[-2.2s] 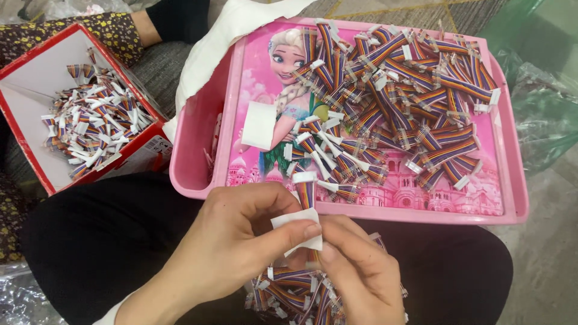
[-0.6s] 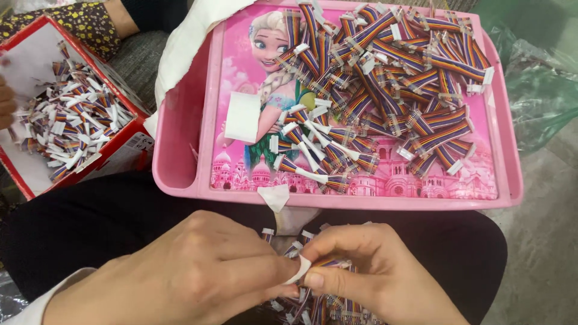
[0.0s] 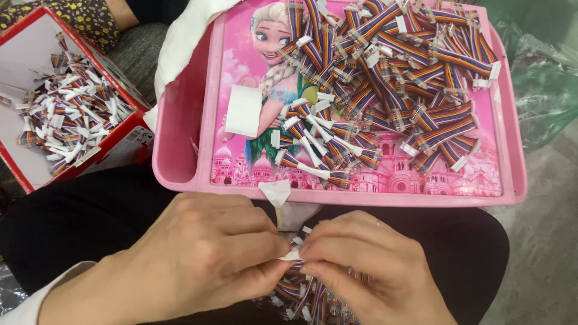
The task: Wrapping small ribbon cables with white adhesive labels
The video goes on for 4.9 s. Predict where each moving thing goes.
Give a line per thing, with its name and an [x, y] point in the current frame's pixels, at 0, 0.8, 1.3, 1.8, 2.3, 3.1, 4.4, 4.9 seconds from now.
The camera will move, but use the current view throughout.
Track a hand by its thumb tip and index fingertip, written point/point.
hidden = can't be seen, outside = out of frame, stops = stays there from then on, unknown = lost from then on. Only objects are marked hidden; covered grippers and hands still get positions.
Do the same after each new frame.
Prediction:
striped ribbon cable with white connector: [294, 258] [318, 249] [323, 186] [326, 131] stops
striped ribbon cable with white connector: hidden hidden [461, 136] [345, 199] [319, 220] [359, 182] [370, 186] [370, 189]
white adhesive label: [291, 255] [320, 248] hidden hidden hidden hidden hidden hidden
white adhesive label: hidden hidden hidden hidden hidden hidden [243, 116] [251, 134]
left hand: [279, 261]/[277, 255] [312, 251]/[306, 236] [317, 135]/[348, 103] [321, 182]/[342, 152] [321, 196]/[331, 180] [248, 175]/[252, 158] [225, 108]/[224, 100] [242, 136]/[237, 133]
right hand: [306, 275]/[308, 261] [328, 265]/[323, 248] [467, 145]/[463, 128] [340, 226]/[328, 211] [318, 238]/[290, 255] [364, 204]/[348, 203] [367, 203]/[361, 190] [365, 204]/[359, 191]

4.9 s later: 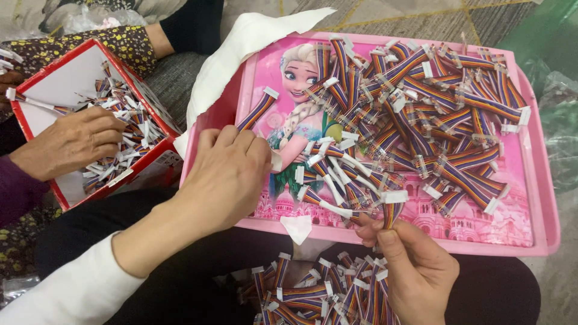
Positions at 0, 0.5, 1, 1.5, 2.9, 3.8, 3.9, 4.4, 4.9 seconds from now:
striped ribbon cable with white connector: [390, 222] [391, 221] [336, 268] [320, 255] [302, 257] [310, 298] [310, 302] [334, 307] [321, 300]
white adhesive label: [275, 161] [277, 211] [290, 281] [314, 289] [304, 258] [307, 283] [308, 291] [321, 305] [321, 299]
left hand: [266, 163]/[260, 160] [273, 231]/[269, 226] [285, 292]/[271, 192] [317, 296]/[310, 291] [327, 280]/[323, 265] [295, 319]/[305, 316] [290, 320]/[306, 311] outside/[306, 321] [305, 309]/[307, 302]
right hand: [385, 237]/[378, 223] [387, 238]/[379, 225] [338, 290]/[318, 286] [329, 279]/[318, 254] [318, 295]/[322, 274] [317, 317]/[318, 308] [314, 319]/[318, 311] [328, 317]/[319, 297] [331, 317]/[330, 300]

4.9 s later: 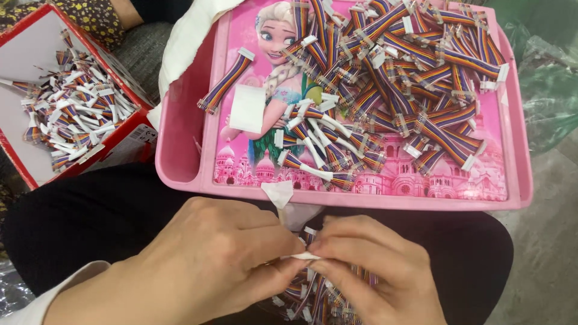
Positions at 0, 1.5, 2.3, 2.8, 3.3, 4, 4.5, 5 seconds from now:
striped ribbon cable with white connector: hidden [466, 175] [309, 257] [305, 255] [339, 218] [261, 71] [243, 81] [241, 84]
striped ribbon cable with white connector: [226, 81] [226, 81] [226, 81] [226, 81] [223, 84] [241, 54] stops
left hand: [289, 265]/[290, 258] [352, 249]/[369, 194] [310, 243]/[324, 221] [302, 281]/[308, 273] [215, 108]/[205, 101] [228, 113]/[226, 104] [234, 114]/[228, 102] [235, 122]/[229, 124]
right hand: [315, 273]/[314, 257] [452, 200]/[526, 130] [319, 270]/[297, 284] [320, 277]/[306, 285] [350, 240]/[331, 236] [269, 94]/[267, 98] [252, 91]/[266, 97] [259, 94]/[268, 97]

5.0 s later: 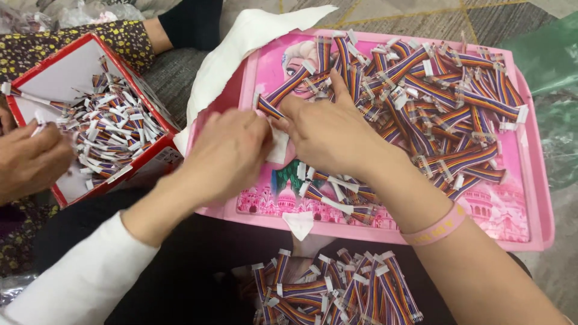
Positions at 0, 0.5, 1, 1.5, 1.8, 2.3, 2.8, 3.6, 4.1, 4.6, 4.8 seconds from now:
striped ribbon cable with white connector: [275, 112] [291, 128] [327, 197] [306, 208] [312, 213] [307, 223] [303, 240] [317, 289] [307, 294] [312, 278] [315, 275]
white adhesive label: [276, 146] [266, 220] [297, 247] [304, 237] [305, 249] [301, 238] [300, 242] [313, 276] [307, 294] [310, 278] [315, 275]
left hand: [265, 146]/[258, 147] [265, 224]/[250, 201] [277, 254]/[284, 251] [309, 240]/[298, 249] [307, 256]/[292, 263] [306, 241]/[289, 248] [284, 196]/[294, 209] [290, 305]/[286, 302] outside/[301, 310] [305, 293]/[310, 270] [299, 278]/[302, 265]
right hand: [291, 122]/[298, 124] [305, 153]/[291, 163] [332, 228]/[325, 212] [318, 252]/[308, 219] [323, 244]/[313, 218] [334, 263]/[316, 227] [323, 271]/[326, 258] [325, 304]/[331, 300] [336, 306]/[329, 291] [332, 295]/[323, 281] [330, 285]/[322, 275]

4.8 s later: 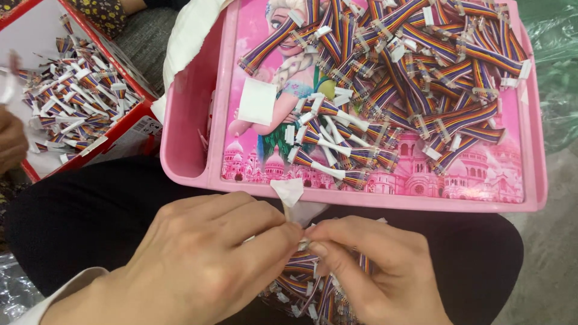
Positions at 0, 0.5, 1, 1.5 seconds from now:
striped ribbon cable with white connector: [303, 244] [312, 243] [341, 175] [350, 168]
white adhesive label: [303, 244] [314, 244] [338, 173] [342, 166]
left hand: [286, 247]/[288, 233] [299, 245]/[291, 233] [315, 176]/[321, 163] [327, 157]/[339, 143]
right hand: [320, 254]/[311, 244] [315, 270]/[311, 239] [346, 192]/[338, 154] [346, 192]/[393, 121]

